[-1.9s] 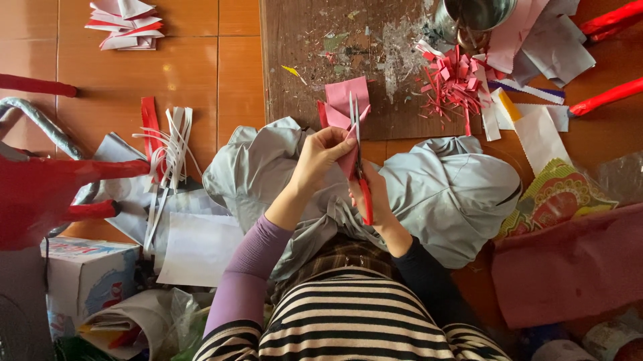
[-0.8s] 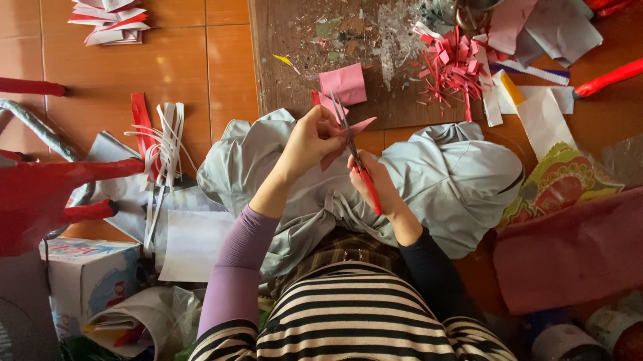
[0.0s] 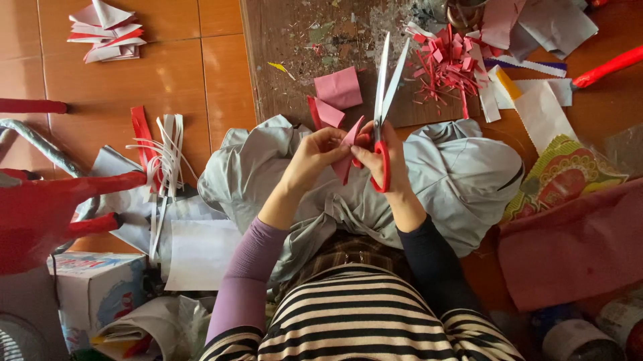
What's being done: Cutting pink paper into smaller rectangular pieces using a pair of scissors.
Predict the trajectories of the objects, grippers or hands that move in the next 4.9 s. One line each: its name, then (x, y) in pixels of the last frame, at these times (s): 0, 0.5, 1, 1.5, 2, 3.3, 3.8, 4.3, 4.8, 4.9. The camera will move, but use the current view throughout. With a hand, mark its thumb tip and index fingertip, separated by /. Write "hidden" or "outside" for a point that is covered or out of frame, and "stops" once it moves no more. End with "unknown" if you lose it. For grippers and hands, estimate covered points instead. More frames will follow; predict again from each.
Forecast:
red-handled scissors: (379, 125) (368, 122) (376, 110) (359, 103) (350, 62) (411, 76) stops
folded pink paper triangle: (347, 150) (340, 147) (340, 131) (333, 120) (331, 78) hidden hidden hidden hidden hidden
folded pink paper triangle: (327, 112) (327, 112) (327, 112) (327, 112) hidden (348, 117) (344, 119) (337, 110) (323, 117) (320, 112)
left hand: (346, 146)/(350, 137) (339, 134)/(334, 132) (330, 119)/(337, 121) (331, 120)/(337, 126) (315, 101)/(325, 97) (333, 112)/(328, 104) (337, 114)/(333, 109) (322, 108)/(325, 106) (319, 109)/(332, 107) (320, 110)/(331, 101)
right hand: (354, 146)/(364, 134) (365, 132)/(363, 131) (360, 133)/(367, 117) (345, 126)/(354, 114) (336, 84)/(343, 68) (369, 97)/(377, 101) (347, 114)/(350, 106) (344, 116)/(360, 95) (334, 124)/(323, 109) (327, 131)/(316, 115)

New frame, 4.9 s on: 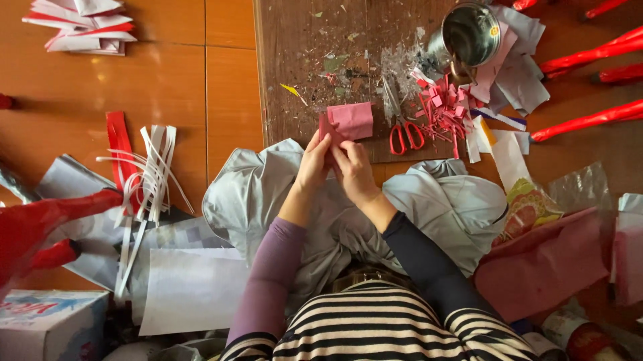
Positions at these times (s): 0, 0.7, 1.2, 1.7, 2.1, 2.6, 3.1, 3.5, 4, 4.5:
red-handled scissors: (399, 116) (399, 116) (399, 116) (399, 116) (399, 116) (399, 116) (399, 116) (399, 116) (400, 118) (349, 158)
folded pink paper triangle: (329, 137) (348, 160) (347, 149) (347, 142) (344, 158) (355, 163) (353, 151) (355, 153) (334, 133) (336, 146)
left hand: (326, 134)/(335, 126) (349, 149)/(357, 147) (343, 144)/(350, 136) (344, 145)/(347, 141) (339, 155)/(348, 150) (360, 157)/(363, 167) (353, 151)/(353, 162) (353, 151)/(353, 159) (328, 134)/(333, 138) (334, 138)/(335, 138)
right hand: (337, 158)/(332, 143) (354, 137)/(348, 133) (363, 131)/(363, 130) (362, 136)/(360, 134) (373, 145)/(366, 145) (375, 156)/(367, 158) (357, 139)/(357, 142) (362, 135)/(364, 145) (396, 135)/(410, 106) (343, 175)/(343, 162)

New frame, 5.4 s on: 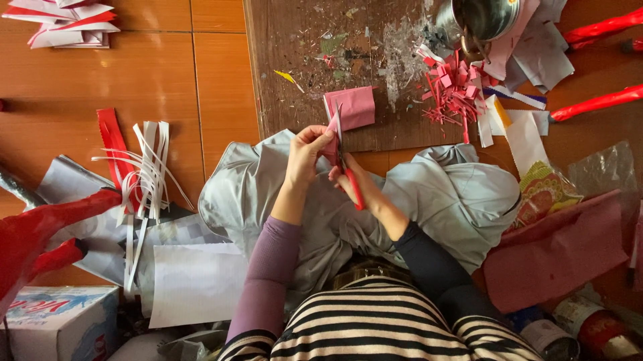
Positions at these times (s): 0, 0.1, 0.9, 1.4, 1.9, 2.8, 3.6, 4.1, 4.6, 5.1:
red-handled scissors: (343, 160) (346, 160) (351, 153) (361, 125) (420, 101) stops
folded pink paper triangle: (331, 140) (330, 137) (329, 132) (341, 139) (321, 136) (326, 68) outside stops
folded pink paper rectangle: (352, 107) (352, 107) (352, 107) (352, 107) (352, 107) (352, 107) (342, 104) (330, 95) (329, 100) (347, 132)
left hand: (328, 131)/(329, 131) (327, 130)/(327, 132) (331, 133)/(332, 127) (338, 137)/(342, 137) (308, 120)/(320, 121) (305, 119)/(306, 109) (308, 120)/(307, 110) (317, 121)/(310, 111) (324, 109)/(322, 103) (333, 137)/(340, 131)
right hand: (334, 173)/(332, 162) (337, 170)/(336, 163) (339, 164)/(340, 156) (340, 142)/(347, 129) (419, 109)/(422, 104) (333, 83)/(327, 84) (349, 107)/(362, 92) (337, 95)/(349, 75) (344, 110)/(352, 98) (359, 132)/(360, 128)

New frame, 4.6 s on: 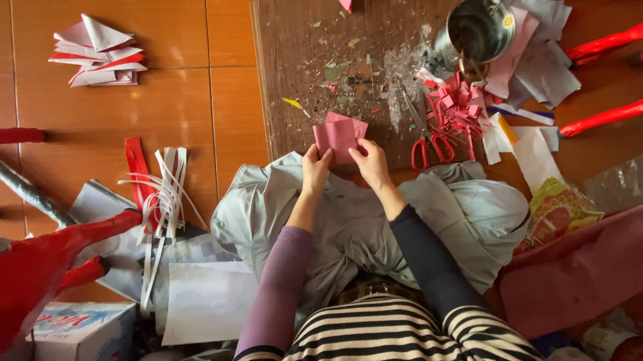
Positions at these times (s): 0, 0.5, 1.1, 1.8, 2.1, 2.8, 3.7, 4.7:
red-handled scissors: (425, 132) (425, 132) (422, 145) (365, 222) (358, 231) (363, 211) (359, 230) (357, 228)
folded pink paper rectangle: (336, 140) (350, 168) (318, 157) (311, 150) (309, 150) (332, 167) (305, 150) (308, 155)
left hand: (332, 148)/(330, 143) (339, 173)/(346, 168) (315, 159)/(322, 157) (304, 156)/(314, 153) (302, 155)/(311, 153) (329, 168)/(338, 169) (297, 158)/(310, 152) (303, 161)/(314, 156)
right hand: (351, 148)/(358, 137) (363, 168)/(364, 165) (415, 172)/(428, 145) (375, 241)/(355, 232) (368, 249)/(349, 242) (375, 224)/(352, 224) (362, 251)/(348, 238) (365, 247)/(346, 237)

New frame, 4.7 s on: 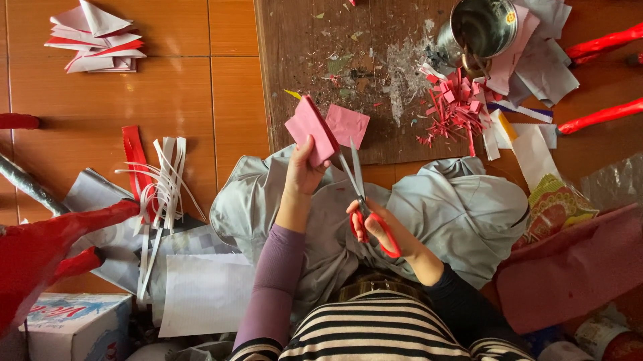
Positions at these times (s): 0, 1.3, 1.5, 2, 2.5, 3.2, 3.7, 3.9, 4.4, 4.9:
red-handled scissors: (362, 202) (360, 208) (360, 207) (363, 205) (417, 150) (388, 182) (400, 203) (393, 200) (386, 199) (414, 156)
folded pink paper rectangle: (311, 130) (307, 128) (309, 128) (313, 130) (361, 168) (333, 150) (343, 159) (353, 173) (361, 179) (359, 175)
left hand: (306, 138)/(318, 133) (299, 140)/(314, 132) (301, 140)/(315, 133) (304, 141)/(318, 135) (350, 165)/(354, 169) (323, 141)/(329, 135) (329, 149)/(334, 143) (346, 163)/(345, 163) (358, 171)/(347, 175) (355, 166)/(347, 169)
right hand: (369, 222)/(349, 214) (358, 234)/(349, 218) (357, 236)/(350, 217) (361, 230)/(350, 215) (388, 166)/(398, 147) (385, 199)/(376, 189) (415, 220)/(390, 216) (411, 212)/(383, 215) (392, 210)/(378, 216) (390, 175)/(396, 158)

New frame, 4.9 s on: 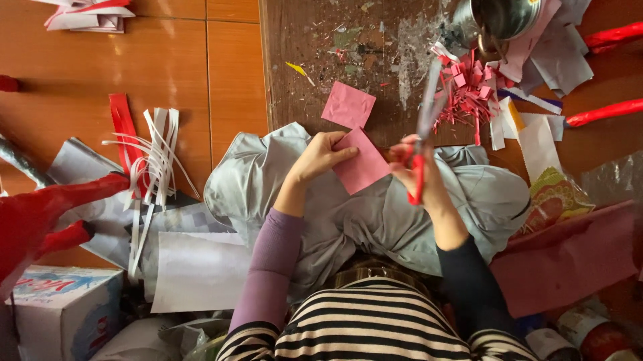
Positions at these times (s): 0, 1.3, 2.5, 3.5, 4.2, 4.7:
red-handled scissors: (420, 145) (337, 160) (338, 162) (337, 162) (331, 145) (331, 146)
folded pink paper rectangle: (360, 160) (312, 105) (313, 107) (330, 127) stops
left hand: (356, 151)/(347, 153) (312, 116)/(313, 114) (311, 116)/(311, 111) (313, 115)/(308, 99) (315, 115)/(312, 102) (309, 114)/(308, 103)
right hand: (393, 164)/(400, 146) (330, 173)/(333, 165) (331, 172)/(336, 174) (331, 171)/(333, 176) (327, 157)/(328, 160) (328, 155)/(331, 158)

